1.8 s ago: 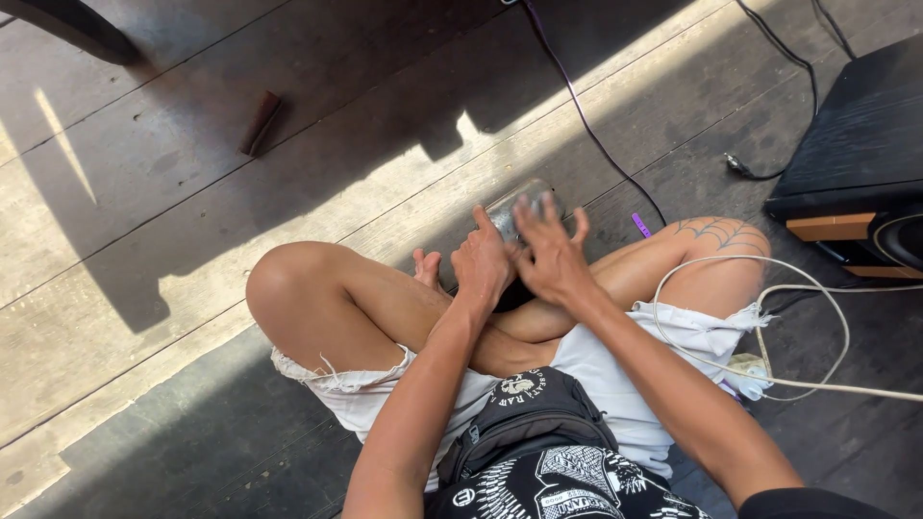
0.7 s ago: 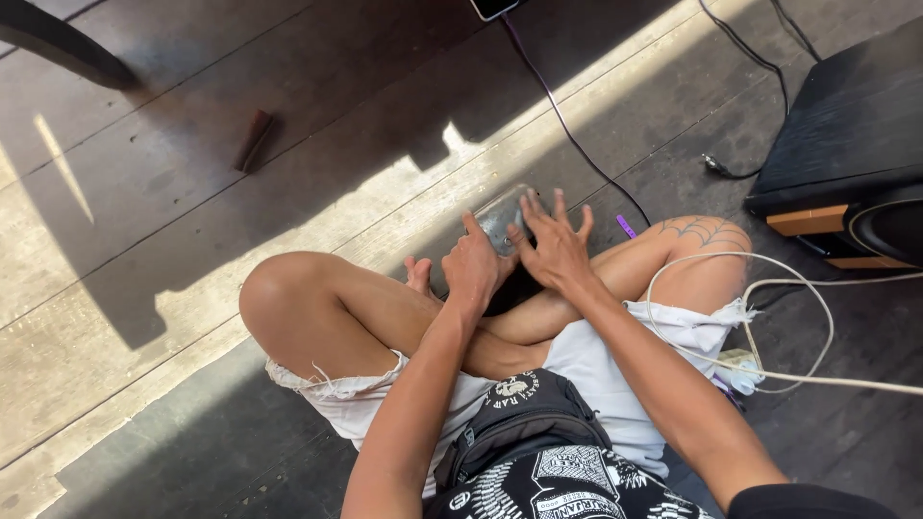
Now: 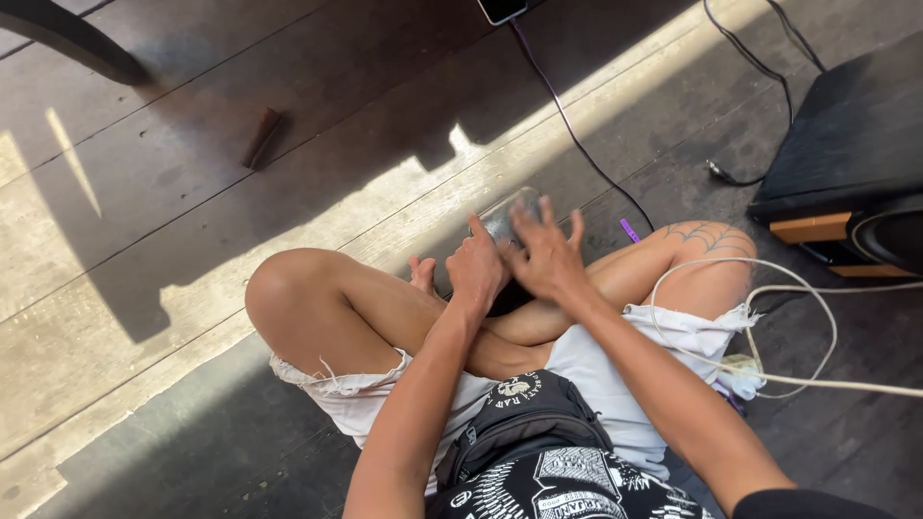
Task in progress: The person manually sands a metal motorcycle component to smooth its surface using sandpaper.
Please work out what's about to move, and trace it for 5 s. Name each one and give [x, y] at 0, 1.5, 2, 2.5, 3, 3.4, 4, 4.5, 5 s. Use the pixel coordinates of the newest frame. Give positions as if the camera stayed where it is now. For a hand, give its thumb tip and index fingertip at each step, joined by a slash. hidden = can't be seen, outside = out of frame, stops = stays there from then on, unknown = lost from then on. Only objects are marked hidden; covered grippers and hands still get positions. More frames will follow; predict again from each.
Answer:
worn gray metal motorcycle cover: [508, 222] [507, 223] [505, 223] [509, 222] [507, 219] [511, 219] [530, 240] [525, 226] [518, 227]
small dark piece of sandpaper: [526, 226] [528, 236] [534, 225] [527, 242] [534, 219] [540, 220] [548, 259] [552, 231] [544, 231]
left hand: [506, 243]/[472, 222] [501, 252]/[470, 215] [506, 247]/[467, 222] [502, 257]/[470, 218] [507, 246]/[468, 217] [504, 248]/[473, 221] [508, 270]/[487, 226] [516, 257]/[486, 218] [510, 259]/[480, 222]
right hand: [499, 243]/[516, 211] [499, 249]/[524, 221] [506, 238]/[532, 215] [500, 258]/[521, 233] [505, 236]/[530, 213] [508, 234]/[536, 211] [516, 272]/[542, 248] [524, 241]/[550, 224] [516, 248]/[542, 226]

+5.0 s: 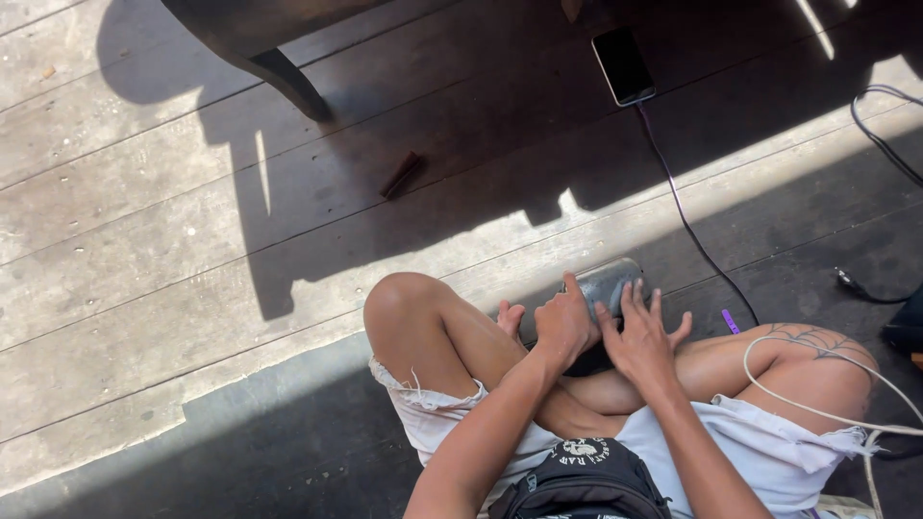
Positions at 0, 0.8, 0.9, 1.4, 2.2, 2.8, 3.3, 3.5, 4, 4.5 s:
small dark piece of sandpaper: [629, 297] [612, 315] [624, 300] [602, 307] [609, 296] [612, 298] [625, 290] [625, 293] [629, 296] [622, 299]
right hand: [597, 307]/[627, 292] [584, 324]/[612, 304] [594, 307]/[624, 291] [577, 320]/[603, 296] [576, 313]/[606, 289] [580, 317]/[610, 292] [585, 308]/[619, 285] [589, 303]/[618, 285] [601, 291]/[631, 280] [586, 308]/[622, 289]

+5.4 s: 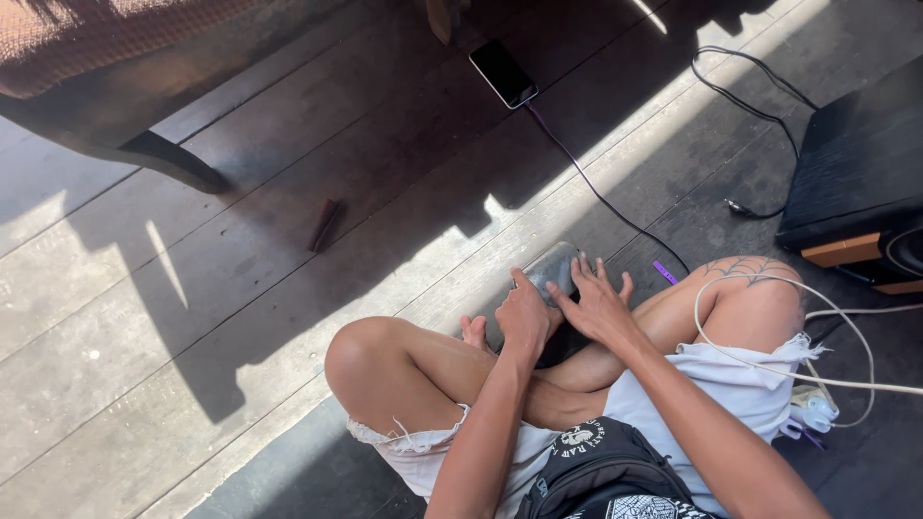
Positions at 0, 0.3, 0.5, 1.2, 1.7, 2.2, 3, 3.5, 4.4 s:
small dark piece of sandpaper: [577, 274] [577, 279] [581, 267] [578, 285] [603, 284] [598, 284] [591, 277] stops
left hand: [553, 301]/[512, 274] [552, 298]/[515, 271] [557, 302]/[515, 270] [551, 311]/[512, 277] [567, 317]/[522, 283] [560, 309]/[521, 285] stops
right hand: [549, 279]/[575, 262] [553, 287]/[579, 268] [557, 265]/[582, 254] [557, 297]/[577, 272] [583, 294]/[596, 270] [581, 303]/[590, 278] [564, 301]/[583, 269] [566, 294]/[586, 269] [568, 290]/[589, 267]

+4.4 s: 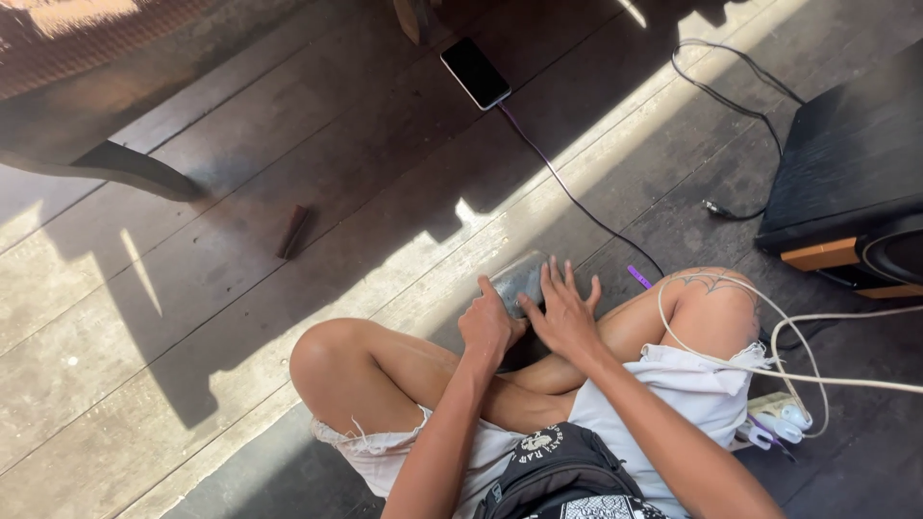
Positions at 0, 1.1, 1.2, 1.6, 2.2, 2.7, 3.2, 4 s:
small dark piece of sandpaper: [548, 283] [549, 288] [546, 298] [543, 297] [543, 287] [546, 304] [547, 294] [547, 285]
right hand: [520, 295]/[546, 272] [524, 299]/[546, 277] [522, 311]/[545, 287] [518, 313]/[542, 286] [513, 306]/[543, 279] [518, 323]/[545, 294] [521, 313]/[546, 284] [523, 301]/[546, 278]

